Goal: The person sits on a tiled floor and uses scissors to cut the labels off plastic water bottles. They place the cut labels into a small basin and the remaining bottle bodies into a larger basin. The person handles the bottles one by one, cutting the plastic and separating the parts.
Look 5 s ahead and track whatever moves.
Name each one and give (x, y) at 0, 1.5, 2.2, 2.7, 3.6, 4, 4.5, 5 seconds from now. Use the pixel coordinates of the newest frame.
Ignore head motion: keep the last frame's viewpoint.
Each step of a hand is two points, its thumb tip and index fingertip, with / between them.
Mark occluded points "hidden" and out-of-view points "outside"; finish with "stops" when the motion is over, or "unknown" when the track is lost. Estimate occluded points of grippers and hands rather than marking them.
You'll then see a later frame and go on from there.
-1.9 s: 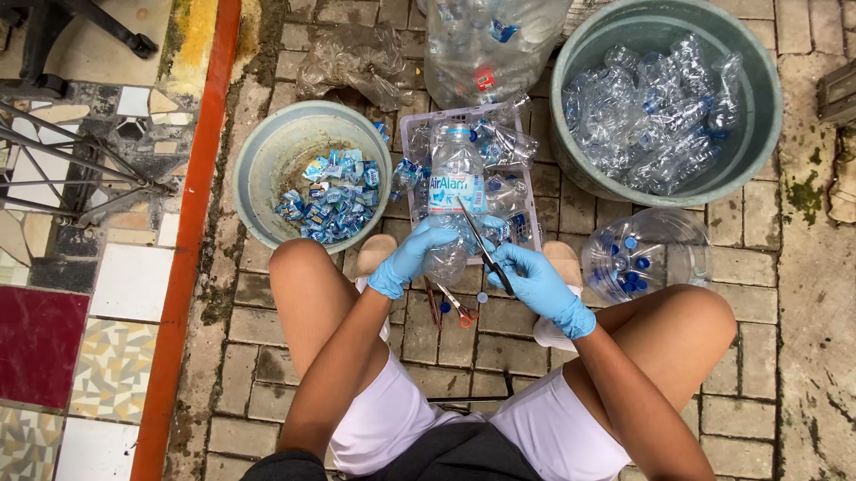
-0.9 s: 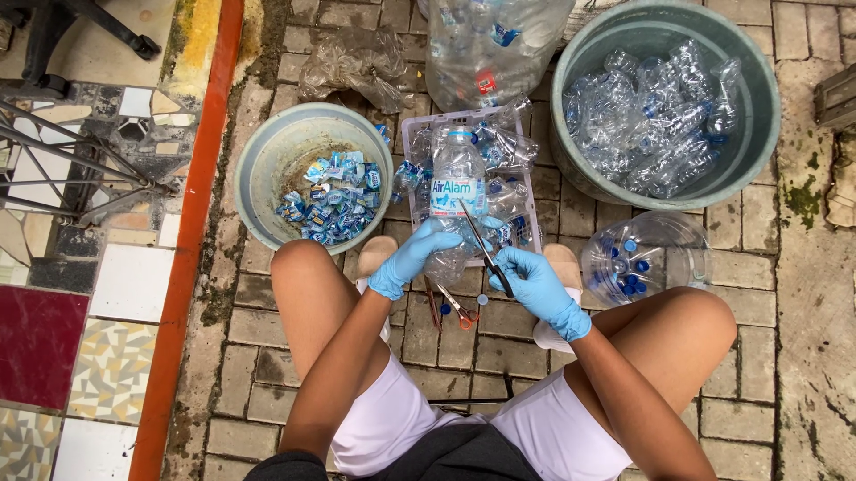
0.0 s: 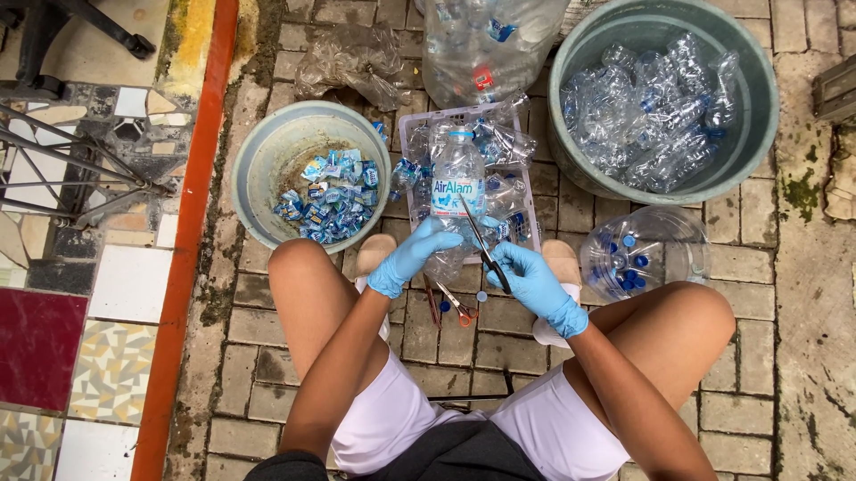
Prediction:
clear AirAlam plastic bottle: (455, 203) (455, 206) (457, 204) (457, 203) (387, 183) (381, 186) (379, 199) (361, 205)
blue and white AirAlam label: (457, 196) (457, 205) (458, 208) (457, 205) (387, 179) (382, 188) (381, 209) (361, 215)
black-handled scissors: (486, 251) (489, 252) (492, 251) (496, 248) (507, 300) (510, 313) (490, 312) (476, 316)
left hand: (466, 235)/(465, 221) (465, 244)/(464, 205) (463, 245)/(463, 204) (467, 245)/(467, 205) (415, 210)/(387, 178) (405, 218)/(383, 183) (389, 231)/(355, 178) (365, 248)/(335, 187)
right hand: (482, 272)/(490, 271) (486, 267)/(493, 271) (486, 270)/(497, 273) (486, 270)/(495, 266) (522, 314)/(525, 313) (517, 315)/(521, 315) (470, 278)/(482, 284) (378, 224)/(387, 228)

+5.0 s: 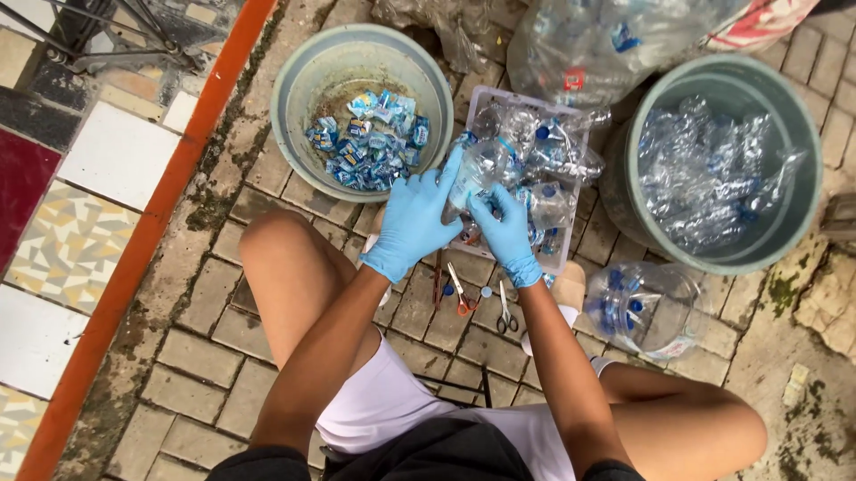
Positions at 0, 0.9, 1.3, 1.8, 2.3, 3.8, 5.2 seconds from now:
clear AirAlam plastic bottle: (468, 174) (455, 194) (453, 203) (447, 167) (330, 132) (328, 130) (416, 158)
blue and white AirAlam label: (464, 184) (473, 171) (472, 161) (477, 195) (444, 162) (409, 148) hidden
left hand: (457, 220)/(461, 147) (416, 234)/(437, 173) (425, 246)/(449, 178) (426, 224)/(426, 156) (382, 161)/(373, 144) (374, 156)/(366, 148) (426, 155)/(426, 142)
right hand: (472, 198)/(479, 206) (493, 165)/(485, 172) (496, 140)/(489, 162) (480, 174)/(489, 205) (464, 154)/(456, 165) (407, 147)/(414, 159) (464, 297)/(470, 294)

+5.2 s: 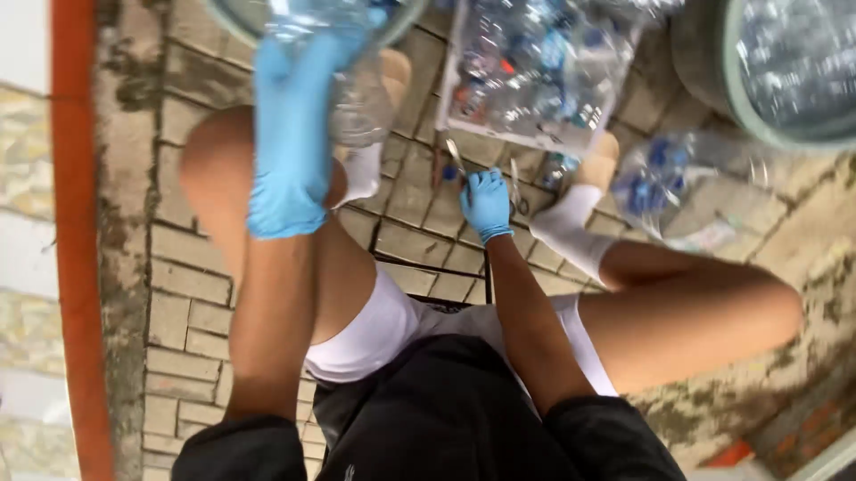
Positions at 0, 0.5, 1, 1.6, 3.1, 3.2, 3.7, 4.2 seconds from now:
clear AirAlam plastic bottle: (334, 40) (463, 38) (506, 3) outside outside (843, 87) outside hidden
orange-handled scissors: (459, 163) (459, 163) (455, 152) (478, 174) (470, 174) stops
left hand: (350, 33)/outside (497, 89)/(514, 67) (546, 92)/(559, 40) (640, 89)/(661, 36) (684, 148)/(674, 112) (643, 139)/(641, 119) (617, 111)/(613, 90) outside
right hand: (465, 187)/(472, 183) (493, 179)/(497, 168) (457, 173)/(450, 165) (495, 195)/(501, 187) (849, 95)/(833, 107) (833, 88)/(827, 100) outside (800, 139)/(769, 138)

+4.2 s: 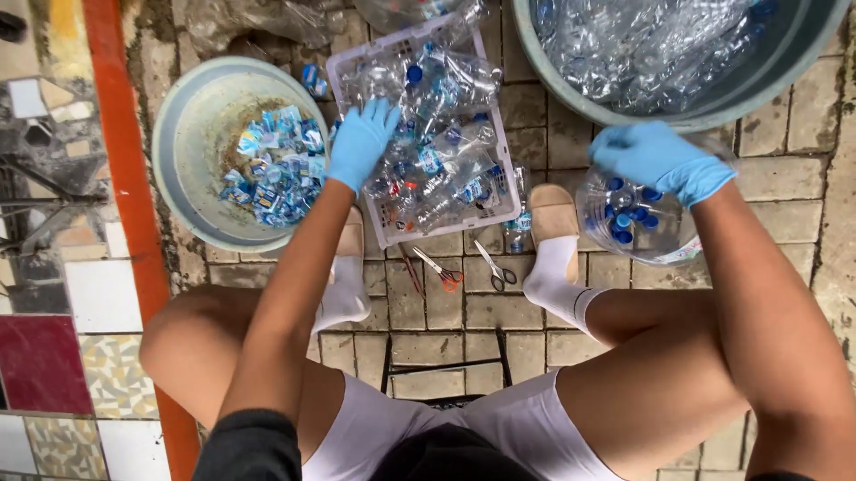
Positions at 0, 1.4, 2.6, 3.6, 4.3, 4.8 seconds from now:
black-handled scissors: (496, 270) (496, 270) (487, 256) (530, 228) (443, 234) (443, 231)
clear Aqua plastic bottle: (518, 214) (528, 251) (373, 269) (360, 161) (369, 113) (398, 135)
blue Aqua label: (518, 223) (529, 246) (371, 260) (363, 112) (361, 64) (395, 84)
left hand: (366, 137)/(398, 103) (476, 248)/(514, 222) (386, 280)/(393, 257) (280, 270)/(331, 172) (275, 137)/(308, 88) (328, 155)/(355, 107)
right hand: (593, 150)/(591, 154) (511, 251)/(529, 257) (499, 259)/(497, 263) (543, 264)/(542, 231) (446, 267)/(439, 213) (443, 254)/(436, 209)

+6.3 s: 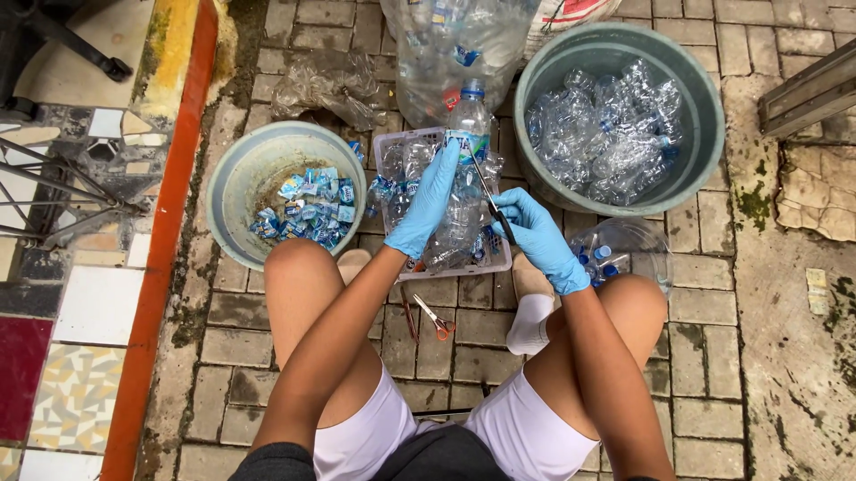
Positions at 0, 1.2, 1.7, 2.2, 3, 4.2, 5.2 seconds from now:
black-handled scissors: (492, 206) (492, 203) (496, 204) (496, 203) (498, 204) (510, 243) (472, 302)
clear Aqua plastic bottle: (464, 171) (461, 175) (466, 178) (471, 178) (469, 181) (399, 148) (414, 205)
blue Aqua label: (467, 147) (466, 148) (473, 154) (477, 154) (477, 159) (394, 121) (418, 177)
left hand: (458, 152)/(463, 129) (454, 153)/(458, 132) (464, 156)/(464, 133) (466, 155)/(462, 134) (469, 157)/(467, 135) (397, 121)/(381, 108) (412, 179)/(414, 163)
right hand: (491, 220)/(492, 200) (490, 218)/(493, 200) (492, 217)/(497, 200) (494, 216)/(499, 200) (494, 218)/(499, 202) (507, 246)/(503, 232) (482, 314)/(479, 313)

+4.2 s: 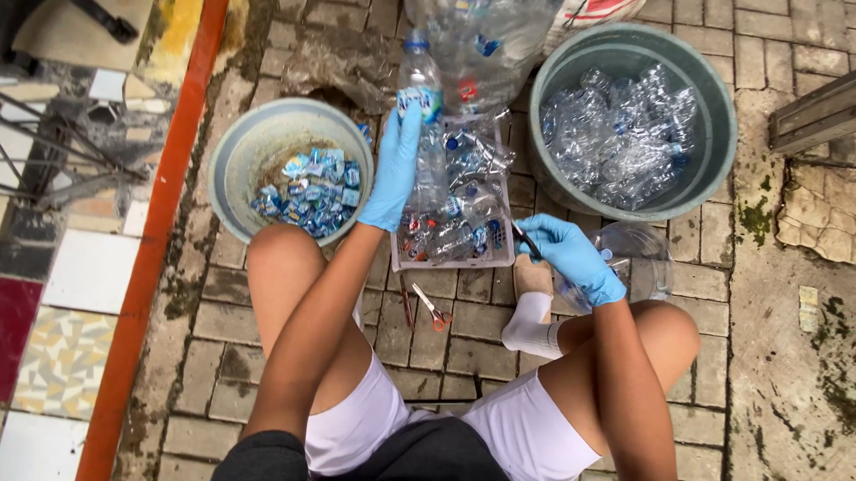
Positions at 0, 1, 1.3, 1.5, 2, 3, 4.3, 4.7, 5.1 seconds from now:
black-handled scissors: (522, 238) (472, 294) (461, 298) (463, 304) (463, 304) (463, 304) (463, 304) (463, 304) hidden
clear Aqua plastic bottle: (423, 131) (429, 191) (432, 195) (433, 194) (404, 165) (186, 176) (191, 146) (175, 168) (199, 148)
blue Aqua label: (420, 103) (435, 164) (436, 171) (438, 169) (405, 146) (201, 121) (208, 154) (264, 148) (257, 151)
left hand: (426, 103)/(406, 88) (430, 164)/(432, 149) (428, 171)/(425, 161) (428, 165)/(429, 152) (403, 150)/(403, 136) (165, 156)/(181, 142) (218, 166)/(148, 144) (210, 182)/(128, 164) (225, 147)/(175, 135)
right hand: (520, 240)/(516, 226) (481, 306)/(478, 306) (467, 313)/(465, 314) (444, 293)/(450, 302) (432, 173)/(436, 158) (238, 84)/(238, 105) (209, 155)/(216, 155) (253, 147)/(266, 153) (254, 158)/(259, 158)

